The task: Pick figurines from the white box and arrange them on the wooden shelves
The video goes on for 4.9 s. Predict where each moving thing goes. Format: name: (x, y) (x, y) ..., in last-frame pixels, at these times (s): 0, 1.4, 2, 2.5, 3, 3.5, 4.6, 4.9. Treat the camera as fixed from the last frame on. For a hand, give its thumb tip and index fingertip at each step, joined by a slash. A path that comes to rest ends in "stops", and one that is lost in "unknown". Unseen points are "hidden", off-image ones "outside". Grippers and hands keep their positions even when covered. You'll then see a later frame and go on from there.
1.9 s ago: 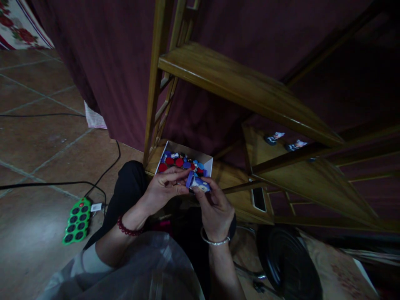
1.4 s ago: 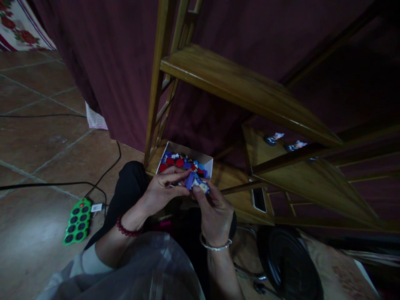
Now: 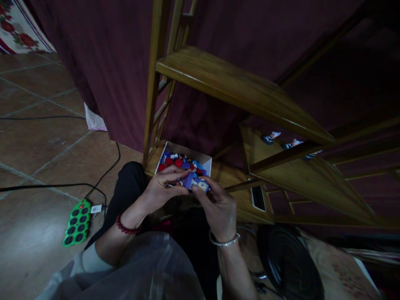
purple and white figurine: (197, 182) (195, 183) (194, 181) (195, 180) (196, 181) (196, 182) (203, 192) (204, 192)
left hand: (189, 192)/(192, 172) (187, 188)/(189, 176) (185, 184)/(186, 170) (186, 181)/(190, 174) (187, 182)/(192, 176) (188, 183)/(192, 176) (193, 192)/(194, 186) (196, 193)/(195, 186)
right hand: (195, 187)/(197, 178) (192, 186)/(192, 176) (191, 185)/(193, 174) (193, 185)/(194, 172) (195, 185)/(196, 171) (196, 185)/(197, 172) (202, 195)/(200, 182) (204, 195)/(202, 182)

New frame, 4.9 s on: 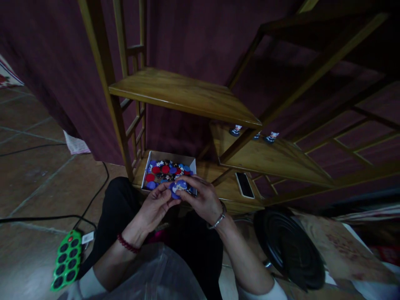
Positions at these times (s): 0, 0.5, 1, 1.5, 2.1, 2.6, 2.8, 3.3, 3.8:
purple and white figurine: (179, 188) (180, 189) (182, 194) (183, 193) (182, 190) (183, 195) (183, 195) (181, 191) (188, 187)
left hand: (172, 191)/(173, 186) (172, 191)/(174, 186) (175, 194)/(178, 191) (176, 195)/(178, 190) (176, 194)/(176, 185) (176, 196)/(181, 194) (176, 196)/(179, 193) (177, 195)/(177, 187) (182, 191)/(184, 180)
right hand: (178, 191)/(175, 180) (179, 191)/(176, 181) (182, 196)/(177, 186) (183, 195)/(179, 184) (181, 193)/(178, 184) (182, 198)/(177, 188) (182, 197)/(178, 188) (182, 193)/(177, 183) (188, 194)/(187, 173)

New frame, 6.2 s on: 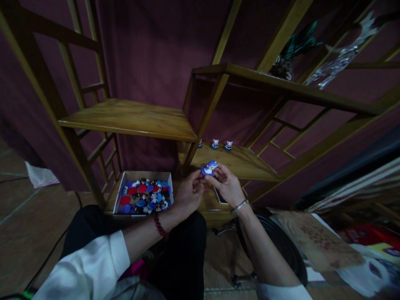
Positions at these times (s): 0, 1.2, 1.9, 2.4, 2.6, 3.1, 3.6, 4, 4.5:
purple and white figurine: (209, 168) (203, 152) stops
left hand: (204, 185)/(206, 171) (208, 175)/(206, 158) (208, 168)/(203, 151) (209, 168)/(206, 155) (209, 168)/(206, 155) stops
right hand: (206, 177)/(210, 165) (201, 157)/(203, 151) (201, 158)/(202, 153) (205, 150)/(206, 144) (203, 150)/(202, 140) (198, 148)/(197, 143) (200, 148)/(199, 144) stops

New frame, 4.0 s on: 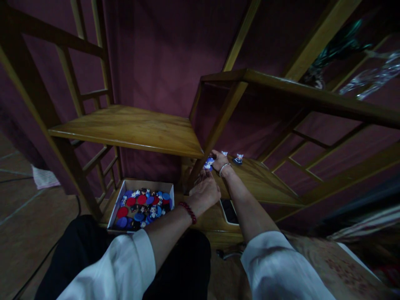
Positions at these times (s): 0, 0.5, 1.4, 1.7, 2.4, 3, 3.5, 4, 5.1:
left hand: (216, 185)/(211, 171) (215, 184)/(209, 172) (215, 185)/(212, 171) (215, 186)/(211, 172) (214, 185)/(211, 170) (214, 185)/(210, 169) (214, 185)/(212, 170) (214, 189)/(218, 183) (209, 217)/(216, 203)
right hand: (206, 160)/(205, 155) (208, 161)/(206, 152) (210, 173)/(210, 163) (210, 171)/(209, 164) (208, 170)/(209, 164) (209, 171)/(209, 164) (211, 172)/(209, 164) (213, 177)/(212, 168) (214, 201)/(209, 193)

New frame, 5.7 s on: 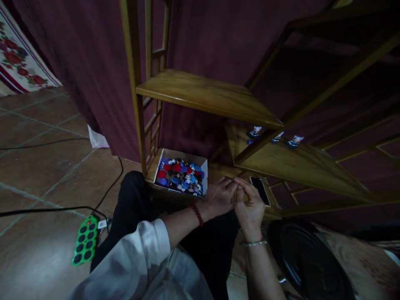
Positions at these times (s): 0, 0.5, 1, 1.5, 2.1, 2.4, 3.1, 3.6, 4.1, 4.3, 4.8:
left hand: (237, 192)/(239, 189) (202, 191)/(204, 187) (183, 188)/(186, 181) (173, 180)/(169, 172) (173, 177)/(171, 170) (173, 177)/(172, 168) (172, 173)/(172, 164) (172, 172)/(173, 164) (171, 171)/(172, 163) (171, 170)/(172, 162) (170, 170)/(174, 165)
right hand: (240, 188)/(233, 180) (206, 187)/(199, 180) (187, 183)/(181, 179) (182, 181)/(176, 176) (181, 183)/(177, 179) stops

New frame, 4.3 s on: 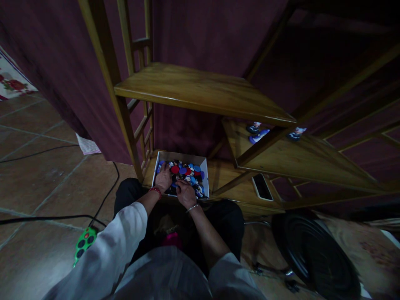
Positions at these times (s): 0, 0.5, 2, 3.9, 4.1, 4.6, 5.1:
left hand: (169, 174)/(169, 165) (168, 174)/(172, 167) (177, 179)/(180, 175) (182, 181)/(182, 176) stops
right hand: (178, 188)/(174, 184) (178, 188)/(174, 184) (182, 180)/(180, 176) stops

